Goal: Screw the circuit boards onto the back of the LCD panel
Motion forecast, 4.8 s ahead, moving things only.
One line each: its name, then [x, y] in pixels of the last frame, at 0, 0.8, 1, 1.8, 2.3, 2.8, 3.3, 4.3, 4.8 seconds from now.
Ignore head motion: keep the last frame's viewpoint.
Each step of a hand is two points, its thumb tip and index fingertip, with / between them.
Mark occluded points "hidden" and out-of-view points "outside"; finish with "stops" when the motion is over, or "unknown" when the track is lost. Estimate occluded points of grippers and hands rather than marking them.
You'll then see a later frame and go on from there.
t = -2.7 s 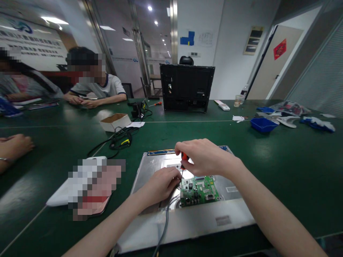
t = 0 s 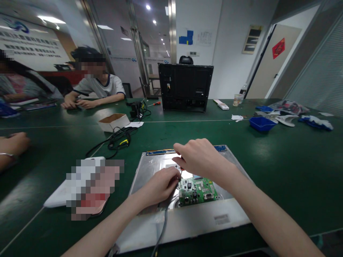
right hand: [173, 158]/[179, 155] [178, 164]/[174, 155] [175, 165]/[174, 155] [175, 162]/[172, 155] [175, 167]/[175, 157] [179, 166]/[176, 160] [179, 162]/[176, 158] [176, 161]/[177, 156] [176, 161]/[179, 156]

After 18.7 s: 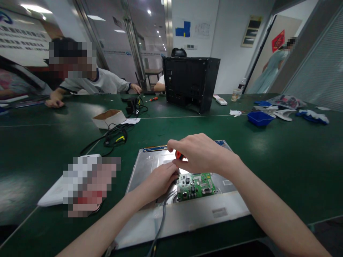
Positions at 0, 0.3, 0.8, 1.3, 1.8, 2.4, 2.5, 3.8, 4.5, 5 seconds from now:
orange and black screwdriver: [179, 157] [179, 157] [180, 157] [178, 156] [179, 156] [179, 157] [179, 157] [179, 156] [180, 155] [184, 151]
right hand: [176, 160]/[172, 153] [176, 160]/[172, 152] [175, 162]/[173, 153] [176, 158]/[173, 154] [175, 159]/[171, 153] [177, 160]/[170, 154] [178, 160]/[170, 154] [175, 159]/[172, 153] [177, 158]/[173, 152] [178, 154]/[177, 147]

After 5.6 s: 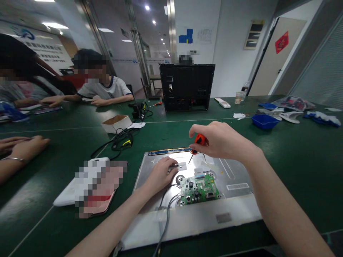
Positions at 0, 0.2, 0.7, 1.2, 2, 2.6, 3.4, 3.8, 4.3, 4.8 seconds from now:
orange and black screwdriver: [198, 144] [198, 145] [196, 148] [186, 157] [184, 159] stops
left hand: [176, 169]/[178, 167] [176, 170]/[177, 171] [176, 171]/[177, 172] [179, 181]/[181, 182] stops
right hand: [193, 146]/[192, 138] [193, 147]/[192, 139] [190, 151]/[188, 143] [182, 160]/[179, 154] [178, 163]/[177, 156] stops

